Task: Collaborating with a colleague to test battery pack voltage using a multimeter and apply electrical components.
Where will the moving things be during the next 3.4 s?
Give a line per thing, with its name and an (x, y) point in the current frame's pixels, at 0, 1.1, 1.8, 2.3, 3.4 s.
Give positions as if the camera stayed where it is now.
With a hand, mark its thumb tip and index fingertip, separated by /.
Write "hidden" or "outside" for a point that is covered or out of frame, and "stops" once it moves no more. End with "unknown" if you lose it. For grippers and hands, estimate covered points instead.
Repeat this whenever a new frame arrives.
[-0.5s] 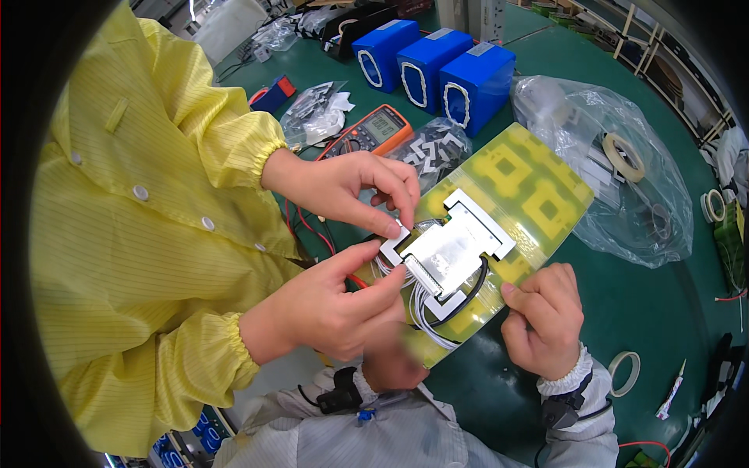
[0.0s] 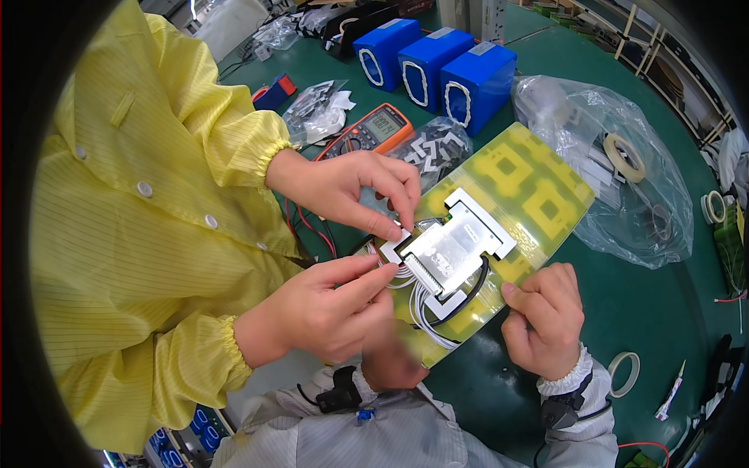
yellow battery pack with circuit board and wires: (474, 240) (475, 242) (478, 240) (466, 240) (494, 268)
left hand: (372, 285)/(354, 305) (381, 263)/(375, 282) (373, 283)/(394, 296) (407, 347)/(424, 327) (433, 374)/(433, 366)
right hand: (517, 307)/(511, 293) (517, 309)/(510, 289) (512, 310)/(507, 291) (510, 311)/(506, 292) (534, 317)/(521, 298)

